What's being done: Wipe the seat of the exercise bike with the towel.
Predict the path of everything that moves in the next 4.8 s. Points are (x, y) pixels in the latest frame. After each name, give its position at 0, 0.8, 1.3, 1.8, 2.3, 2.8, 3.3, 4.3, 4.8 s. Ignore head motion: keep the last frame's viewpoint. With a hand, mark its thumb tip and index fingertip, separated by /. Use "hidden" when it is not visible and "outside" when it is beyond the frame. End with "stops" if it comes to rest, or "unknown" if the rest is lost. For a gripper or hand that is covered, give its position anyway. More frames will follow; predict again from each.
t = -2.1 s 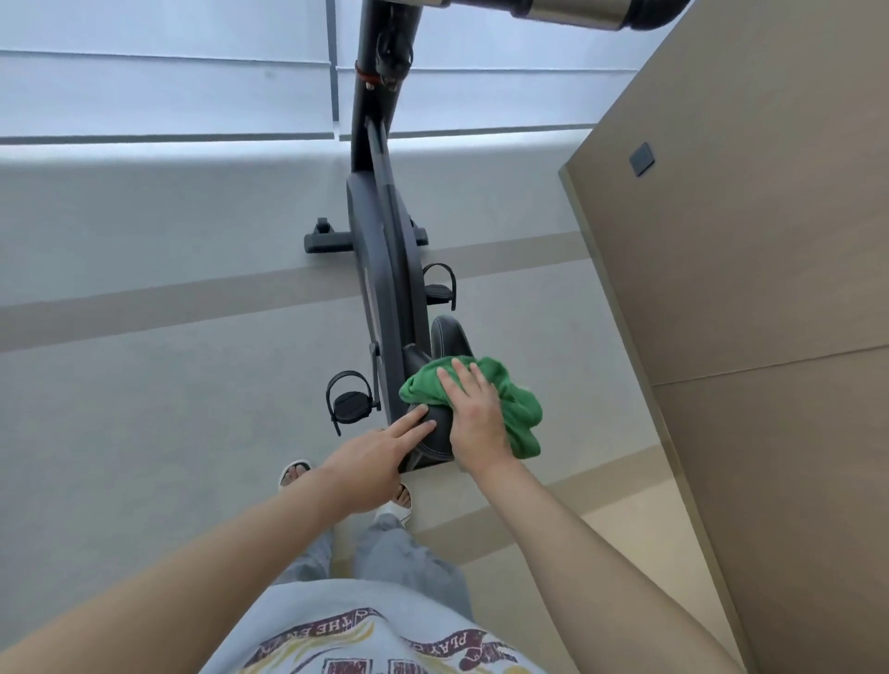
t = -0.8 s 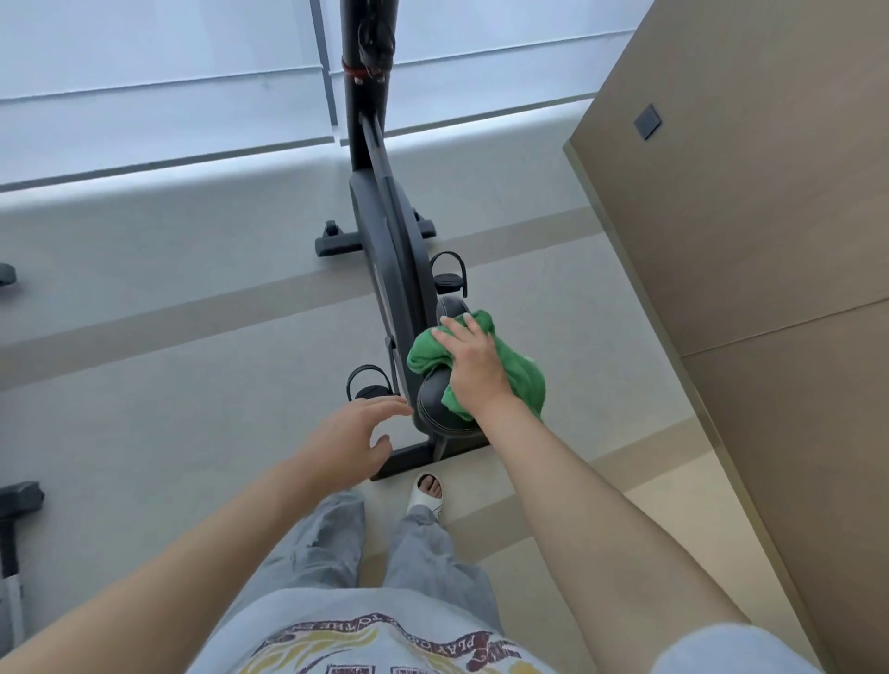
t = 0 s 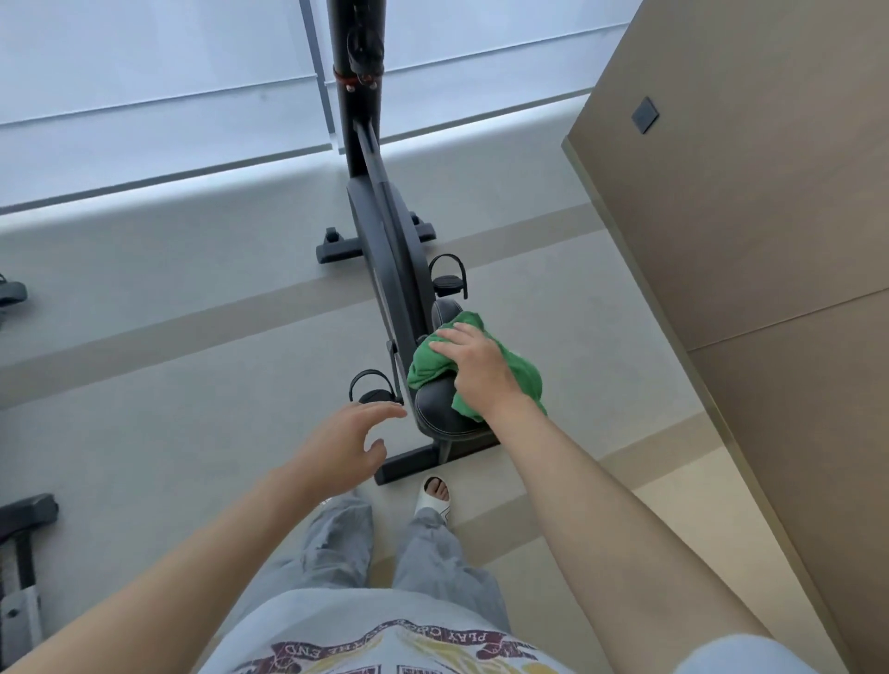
green towel: (476, 364) (501, 363) (497, 385) (491, 365) (489, 374) (471, 337) (493, 371) (488, 369) (503, 397)
left hand: (376, 440)/(405, 410) (408, 453)/(437, 405) (404, 459)/(437, 406) (404, 461)/(438, 408) (395, 458)/(437, 407) (394, 454)/(438, 408) (392, 454)/(437, 406) (394, 463)/(439, 409) (398, 463)/(438, 408)
right hand: (474, 365)/(440, 342) (467, 336)/(469, 318) (481, 394)/(483, 356) (478, 347)/(486, 321) (477, 370)/(458, 346) (449, 336)/(437, 309) (437, 359)/(448, 322) (480, 334)/(490, 326) (526, 397)/(523, 361)

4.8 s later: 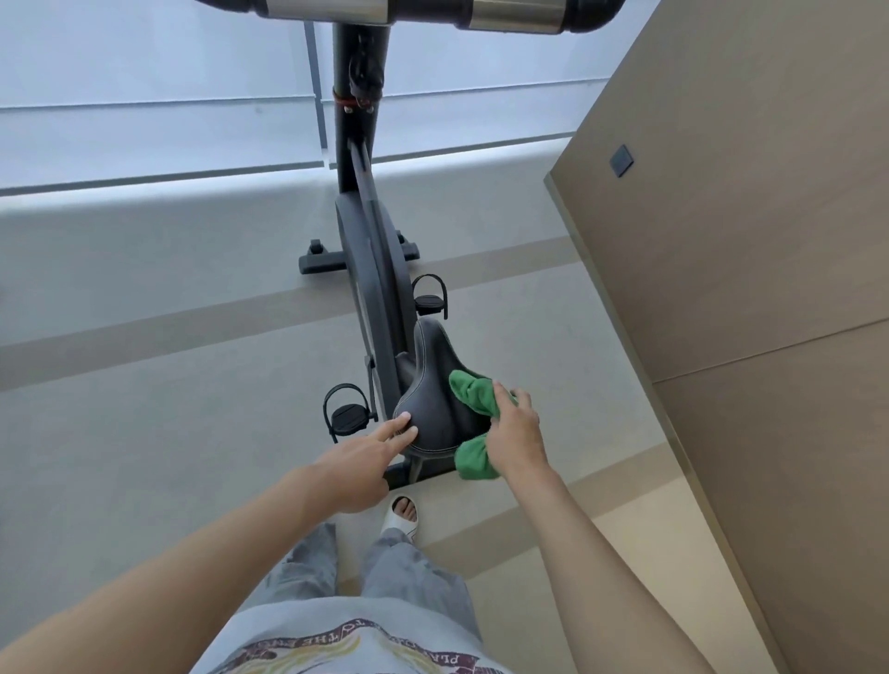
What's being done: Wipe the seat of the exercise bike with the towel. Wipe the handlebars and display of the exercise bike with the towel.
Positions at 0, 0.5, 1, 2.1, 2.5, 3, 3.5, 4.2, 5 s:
green towel: (479, 417) (477, 381) (445, 417) (442, 357) (538, 472) (544, 418) (475, 368) (203, 244) outside
left hand: (373, 478)/(416, 425) (372, 476)/(415, 426) (341, 452)/(378, 412) (378, 459)/(416, 422) (375, 470)/(414, 429) (383, 459)/(413, 429) (338, 388)/(359, 347) (18, 273)/(34, 201) outside
right hand: (501, 418)/(500, 383) (485, 355)/(497, 322) (432, 470)/(424, 417) (470, 371)/(455, 328) (567, 496)/(555, 452) (572, 430)/(559, 388) (512, 374)/(492, 329) (258, 248)/(212, 174) outside

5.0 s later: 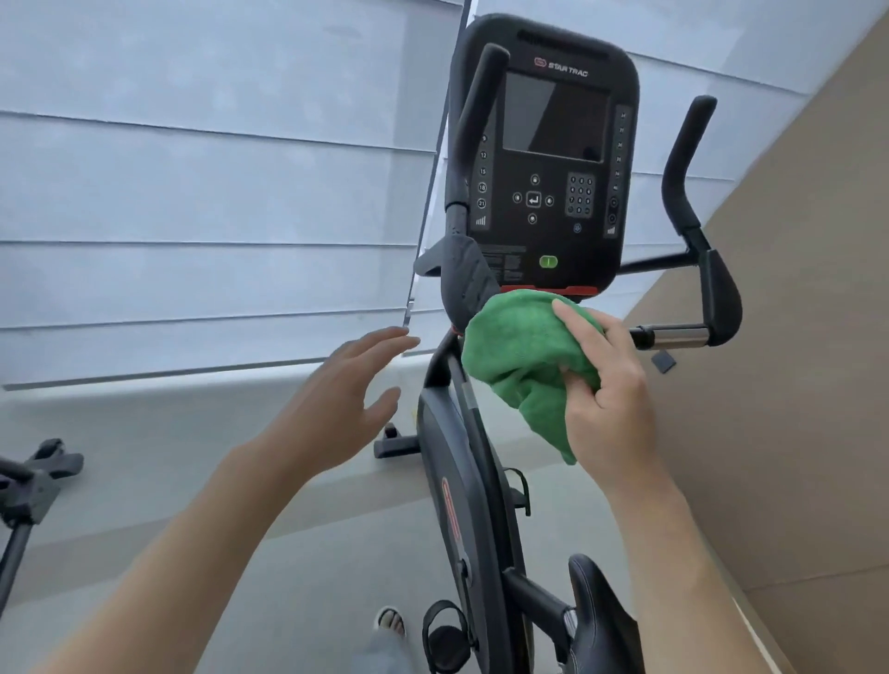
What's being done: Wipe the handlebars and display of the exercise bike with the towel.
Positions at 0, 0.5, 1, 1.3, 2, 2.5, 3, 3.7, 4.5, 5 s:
green towel: (528, 359) (471, 257) (465, 274) (457, 281) (464, 253) (466, 292) (462, 265) (479, 290) (514, 315) (486, 335)
left hand: (392, 390)/(415, 339) (410, 281)/(433, 236) (408, 249)/(439, 219) (406, 254)/(437, 227) (384, 253)/(415, 218) (395, 256)/(424, 220) (391, 255)/(422, 219) (428, 258)/(463, 239) (451, 284)/(459, 275) (457, 281)/(464, 273)
right hand: (574, 373)/(559, 307) (490, 269)/(496, 229) (438, 278)/(467, 251) (431, 293)/(461, 268) (445, 231)/(467, 209) (446, 287)/(466, 253) (446, 254)/(456, 228) (481, 263)/(491, 246) (540, 324)/(549, 285) (506, 357)/(511, 318)

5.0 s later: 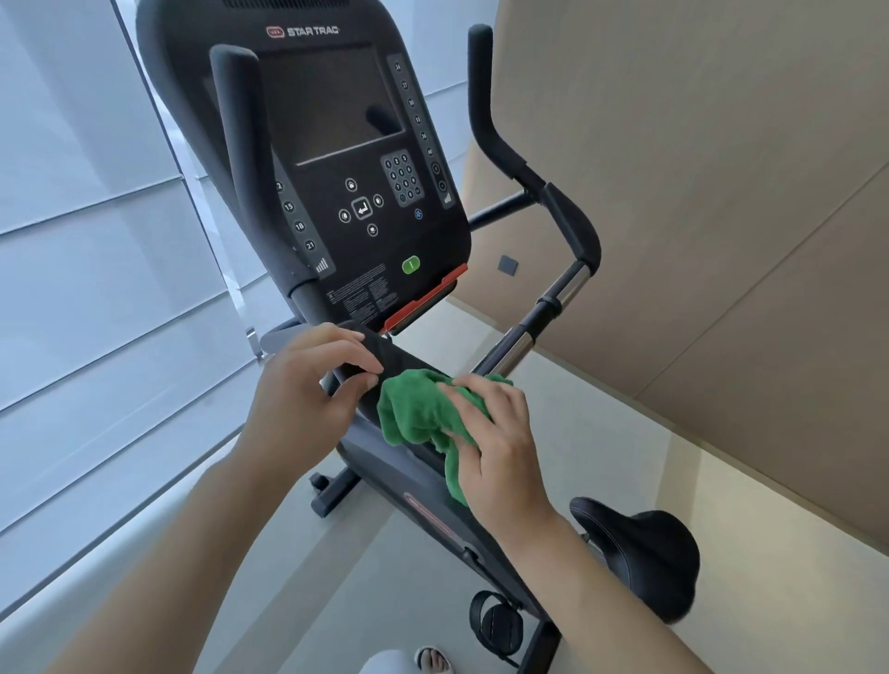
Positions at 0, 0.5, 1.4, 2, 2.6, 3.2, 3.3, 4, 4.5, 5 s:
green towel: (433, 417) (487, 345) (466, 375) (472, 369) (502, 339) (548, 284) (543, 292) (499, 340) (551, 296) (534, 374)
left hand: (368, 382)/(377, 375) (399, 383)/(403, 382) (398, 381)/(403, 385) (391, 395)/(407, 390) (472, 375)/(494, 372) (496, 362)/(496, 366) (496, 363)/(496, 366) (467, 348)/(461, 369) (469, 349)/(466, 376) (467, 342)/(464, 369)
right hand: (468, 427)/(450, 384) (508, 329)/(506, 327) (468, 345)/(472, 351) (482, 337)/(485, 342) (515, 309)/(514, 315) (566, 251)/(567, 266) (559, 259)/(559, 274) (512, 315)/(511, 322) (553, 261)/(570, 281) (465, 357)/(484, 377)

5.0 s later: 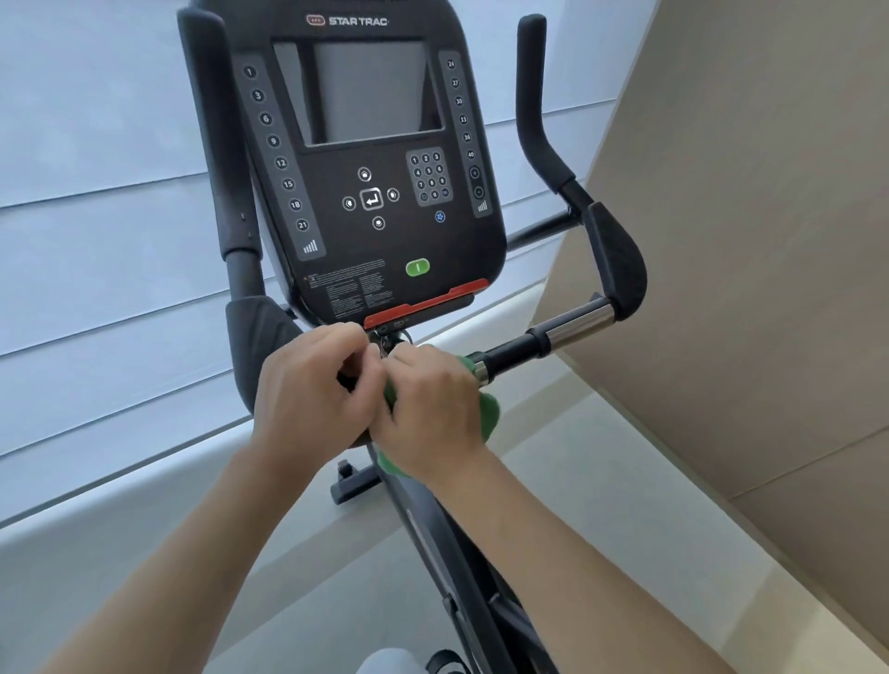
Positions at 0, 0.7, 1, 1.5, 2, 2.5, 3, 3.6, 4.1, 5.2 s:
green towel: (458, 410) (560, 321) (462, 358) (415, 384) (560, 323) (458, 373) (413, 402) (250, 292) (246, 328) (179, 78)
left hand: (366, 347)/(347, 375) (375, 355)/(379, 359) (378, 351)/(382, 344) (370, 349)/(376, 350) (373, 347)/(378, 356) (378, 342)/(380, 336) (338, 360)/(352, 357) (180, 343)/(197, 335) (107, 311)/(123, 304) (157, 167)/(170, 142)
right hand: (372, 365)/(397, 396) (577, 287)/(586, 311) (482, 327)/(495, 357) (410, 366)/(425, 381) (573, 291)/(581, 314) (422, 349)/(435, 377) (372, 367)/(394, 386) (241, 237)/(254, 225) (244, 317)/(224, 277) (138, 17)/(147, 16)

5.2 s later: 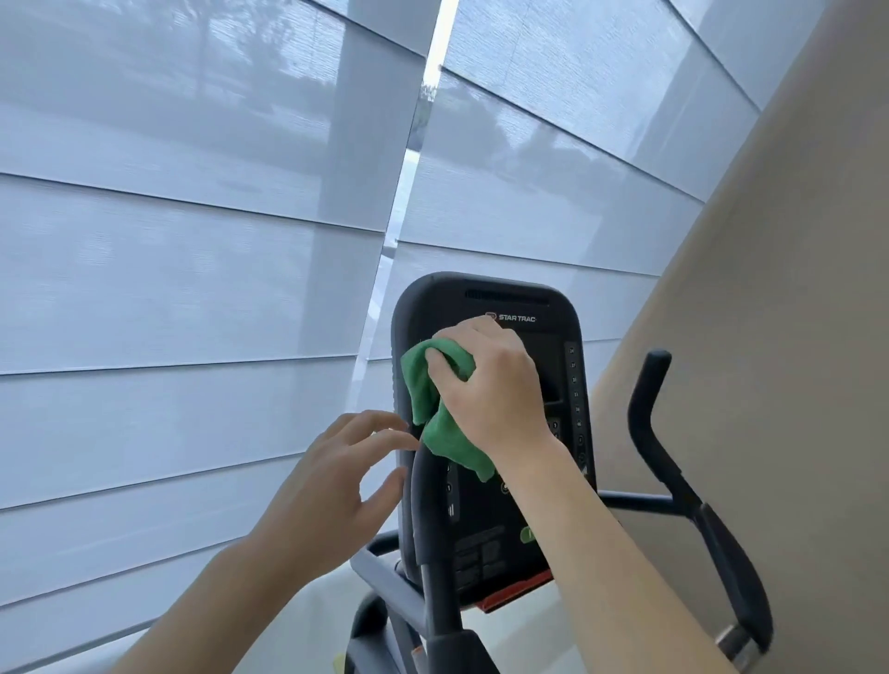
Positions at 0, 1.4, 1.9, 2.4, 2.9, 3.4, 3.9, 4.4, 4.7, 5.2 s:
green towel: (444, 400) (446, 395) (455, 403) (447, 399) (435, 399) (442, 394) (418, 469) (448, 443) (427, 441) (409, 594)
left hand: (401, 473)/(420, 451) (444, 595)/(434, 476) (443, 600)/(423, 483) (443, 600)/(424, 483) (431, 610)/(425, 502) (385, 605)/(399, 534) (371, 588)/(395, 540) (370, 573)/(395, 524) (368, 565)/(397, 499) (363, 577)/(393, 510)
right hand: (433, 355)/(431, 347) (432, 333)/(455, 368) (426, 347)/(448, 369) (433, 335)/(447, 355) (444, 353)/(445, 333) (450, 436)/(448, 370) (417, 513)/(414, 473) (467, 467)/(481, 407) (424, 500)/(420, 456) (426, 649)/(398, 607)

